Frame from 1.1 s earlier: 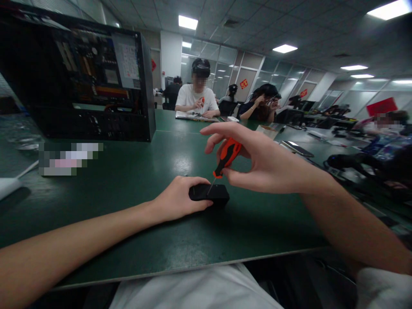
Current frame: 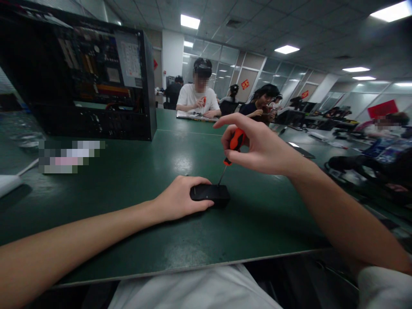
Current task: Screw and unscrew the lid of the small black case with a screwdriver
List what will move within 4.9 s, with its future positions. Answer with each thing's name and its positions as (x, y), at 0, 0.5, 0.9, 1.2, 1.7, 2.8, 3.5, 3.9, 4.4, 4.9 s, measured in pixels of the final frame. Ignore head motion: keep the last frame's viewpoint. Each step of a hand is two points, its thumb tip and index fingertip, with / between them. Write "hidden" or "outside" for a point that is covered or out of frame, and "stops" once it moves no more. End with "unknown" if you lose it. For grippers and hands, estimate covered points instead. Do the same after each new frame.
orange and black screwdriver: (229, 158) (231, 157) (232, 159) (232, 156) (233, 160) (230, 161) (262, 182) (258, 184) (242, 188) (236, 190)
right hand: (229, 155)/(214, 131) (232, 157)/(220, 144) (230, 155)/(219, 145) (229, 158)/(219, 150) (227, 156)/(216, 146) (232, 160)/(221, 150) (263, 189)/(251, 191) (259, 191)/(246, 191) (236, 197)/(247, 198) (233, 200)/(244, 196)

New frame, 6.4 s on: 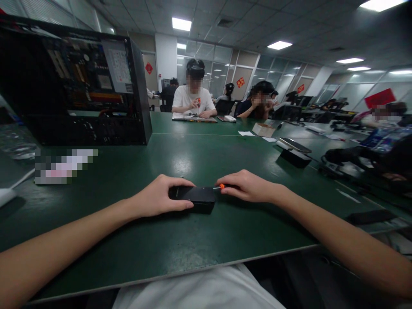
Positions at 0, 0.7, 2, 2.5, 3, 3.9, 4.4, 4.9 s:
orange and black screwdriver: (223, 186) (219, 187) (211, 185) (213, 184) (226, 182) (210, 180) (212, 181) (215, 182)
small black case: (196, 202) (199, 200) (200, 201) (201, 202) (201, 200) (198, 200) (196, 199) (241, 174)
flat black case lid: (195, 194) (198, 192) (199, 193) (200, 194) (200, 192) (183, 182) (186, 181) (188, 186)
left hand: (195, 207)/(197, 192) (198, 206)/(200, 189) (200, 207)/(202, 188) (199, 207)/(202, 188) (201, 206)/(202, 188) (184, 175)/(183, 178) (184, 188)/(185, 174) (187, 192)/(188, 181)
right hand: (222, 193)/(217, 190) (222, 192)/(211, 187) (215, 189)/(210, 193) (213, 189)/(211, 194) (225, 187)/(222, 185) (209, 184)/(206, 181) (201, 224)/(195, 189) (240, 182)/(238, 169)

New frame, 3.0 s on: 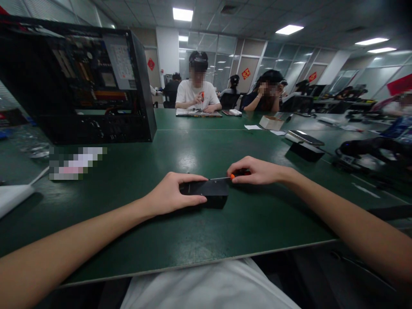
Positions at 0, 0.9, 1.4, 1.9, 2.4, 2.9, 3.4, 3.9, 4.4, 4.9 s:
orange and black screwdriver: (232, 177) (216, 175) (218, 176) stops
small black case: (207, 196) (204, 195) (203, 194) (248, 169) (349, 171) (348, 176) (344, 176) stops
flat black case lid: (206, 187) (188, 177) (191, 176) (194, 181) (200, 188) (201, 189) (213, 191) hidden (349, 168) (348, 168)
left hand: (208, 201)/(208, 183) (190, 171)/(189, 174) (190, 183)/(191, 170) (193, 188)/(194, 176) (197, 195)/(201, 183) (200, 196)/(203, 184) (203, 191)/(204, 189) (203, 192)/(210, 183) (203, 194)/(211, 194) (203, 195)/(210, 196)
right hand: (231, 182)/(228, 180) (215, 179)/(212, 177) (208, 219)/(201, 185) (248, 176)/(245, 164) (344, 169)/(359, 171) (340, 175)/(358, 175) (226, 181)/(228, 187) (287, 158)/(284, 150) (348, 170)/(349, 172) (348, 172)/(349, 170)

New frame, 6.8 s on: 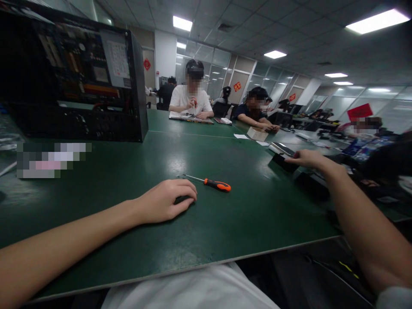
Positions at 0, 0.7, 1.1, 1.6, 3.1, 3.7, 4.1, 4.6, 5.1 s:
orange and black screwdriver: (210, 183) (210, 183) (209, 182) (209, 182) (210, 157) (204, 154) (208, 155) (204, 161) (201, 164)
small black case: (285, 162) (226, 160) (190, 190) (192, 192) stops
left hand: (193, 201)/(198, 204) (189, 183)/(188, 157) (192, 198)/(197, 180) (192, 197)/(195, 185) (197, 198)/(198, 185) (195, 198)/(198, 186) (195, 198)/(196, 181) (195, 199)/(193, 186) (195, 199)/(193, 187)
right hand: (285, 161)/(294, 163) (231, 167)/(237, 160) (198, 203)/(199, 196) (211, 187)/(209, 179) (208, 151)/(201, 153) (200, 157)/(190, 156) (204, 151)/(195, 149) (206, 157)/(199, 161) (202, 160)/(195, 164)

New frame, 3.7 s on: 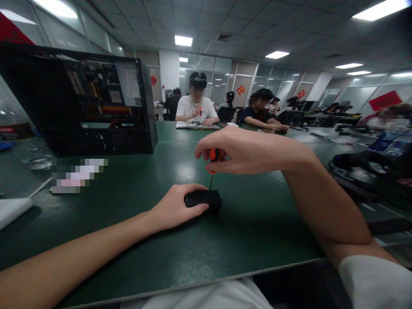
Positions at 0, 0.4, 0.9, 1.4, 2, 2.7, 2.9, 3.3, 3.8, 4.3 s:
orange and black screwdriver: (213, 163) (217, 164) (213, 170) (211, 173) (210, 175) (211, 178) (210, 179) stops
right hand: (210, 167)/(200, 165) (213, 160)/(204, 158) (215, 167)/(209, 171) (212, 170)/(205, 174) (210, 171)/(206, 174) (213, 181)/(199, 181) (207, 178)/(200, 176) (207, 175)/(201, 177) (212, 177)/(206, 185) (211, 184)/(206, 190)

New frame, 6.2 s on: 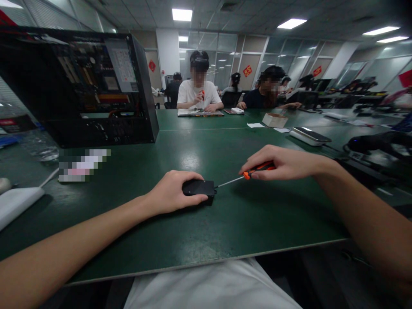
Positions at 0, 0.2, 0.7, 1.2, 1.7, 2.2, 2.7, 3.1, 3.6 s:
orange and black screwdriver: (250, 174) (249, 174) (234, 179) (227, 181) (223, 181) (226, 176) (224, 179) (218, 178) (214, 182)
right hand: (250, 181)/(240, 180) (250, 180)/(240, 180) (229, 190)/(238, 185) (224, 189)/(234, 189) (221, 190)/(225, 188) (224, 183)/(220, 178) (225, 184)/(214, 181) (224, 184)/(212, 180) (221, 181)/(208, 182)

